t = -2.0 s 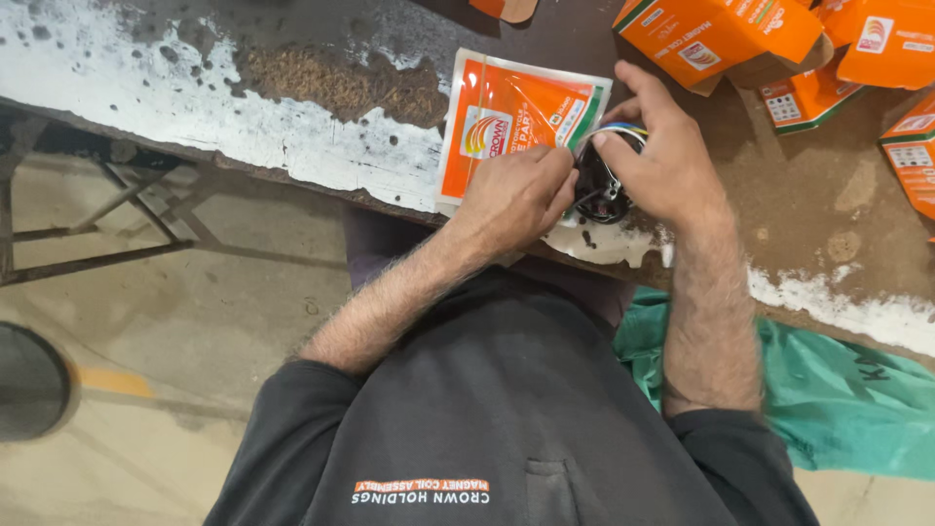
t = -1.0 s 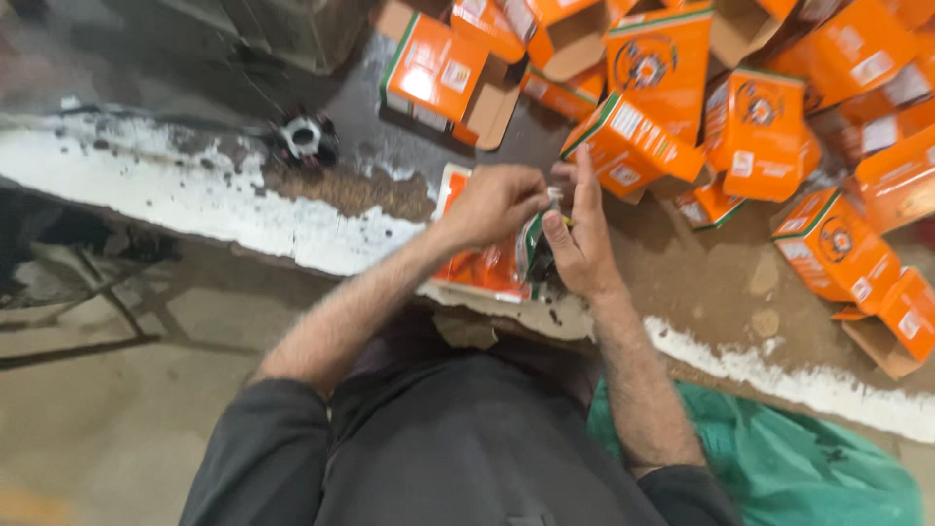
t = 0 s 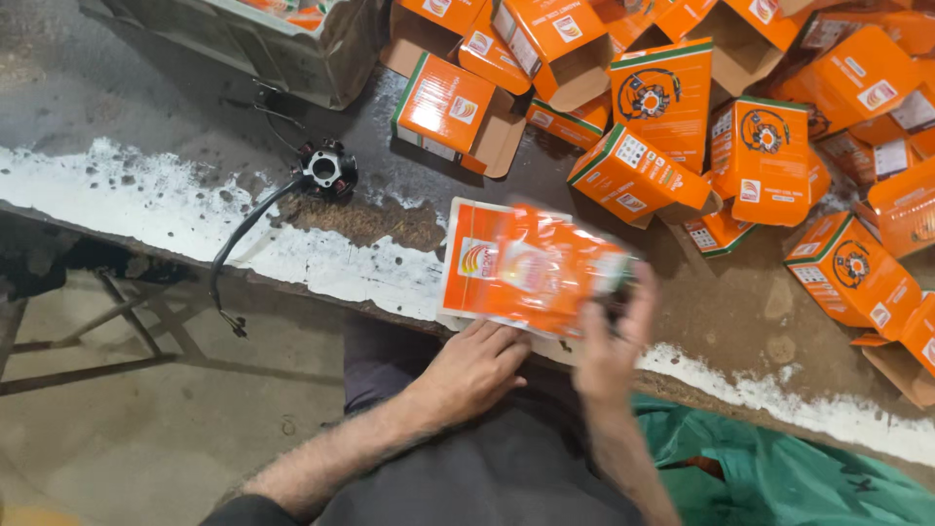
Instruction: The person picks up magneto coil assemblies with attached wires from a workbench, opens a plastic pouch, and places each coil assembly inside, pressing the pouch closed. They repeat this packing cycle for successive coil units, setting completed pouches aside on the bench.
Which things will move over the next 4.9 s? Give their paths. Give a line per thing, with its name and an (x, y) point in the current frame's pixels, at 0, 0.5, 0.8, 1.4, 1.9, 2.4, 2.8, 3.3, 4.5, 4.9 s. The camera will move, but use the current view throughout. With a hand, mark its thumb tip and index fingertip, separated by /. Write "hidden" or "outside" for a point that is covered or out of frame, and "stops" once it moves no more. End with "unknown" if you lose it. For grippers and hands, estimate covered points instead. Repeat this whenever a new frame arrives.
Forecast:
black magneto coil with wires: (617, 297) (587, 311) (561, 327) (546, 303) hidden hidden hidden hidden hidden hidden
orange plastic pouch: (555, 270) (543, 328) (556, 341) (521, 308) hidden hidden hidden hidden hidden hidden
black magneto coil with wires: (326, 169) (326, 169) (326, 169) (326, 169) (326, 169) (326, 169) (379, 252) (410, 270) (423, 290) (417, 285)
left hand: (527, 381)/(534, 339) (537, 278)/(537, 276) (534, 294)/(533, 293) (485, 263)/(489, 262) unknown
right hand: (581, 302)/(622, 259) (575, 332)/(603, 300) (570, 352)/(564, 320) (574, 320)/(586, 316) (672, 270)/(684, 269) (624, 314)/(630, 299) (506, 254)/(497, 222) (345, 220)/(328, 196) (450, 310)/(454, 306) (440, 304)/(441, 305)

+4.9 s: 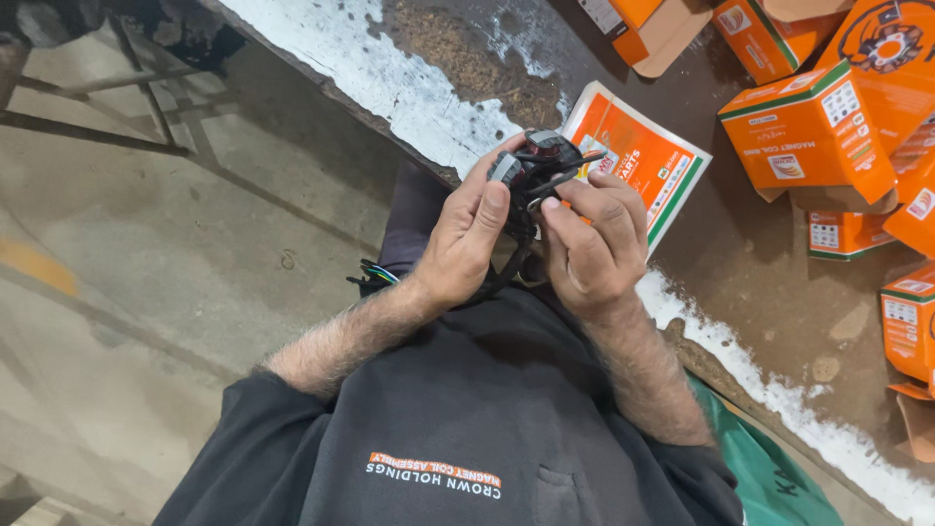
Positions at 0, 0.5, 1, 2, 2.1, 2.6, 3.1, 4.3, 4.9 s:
black magneto coil with wires: (535, 172) (521, 130) (538, 191) (587, 244) (579, 237) (611, 209) (638, 199) (648, 246) (661, 246)
orange plastic pouch: (636, 164) (636, 164) (636, 164) (636, 164) (636, 164) (636, 164) (636, 164) (581, 165) (583, 149)
left hand: (498, 188)/(524, 139) (485, 139)/(496, 93) (537, 186)/(537, 156) (589, 229)/(666, 168) (565, 221)/(623, 131) (633, 230)/(635, 66) (669, 173)/(680, 43) (608, 266)/(632, 230) (561, 167)/(560, 181)
right hand: (543, 204)/(554, 206) (547, 238)/(561, 165) (623, 220)/(639, 216) (575, 245)/(588, 214) (574, 250)/(594, 212) (703, 194)/(714, 97) (628, 221)/(728, 155) (705, 250)/(702, 228) (715, 256)/(713, 231)

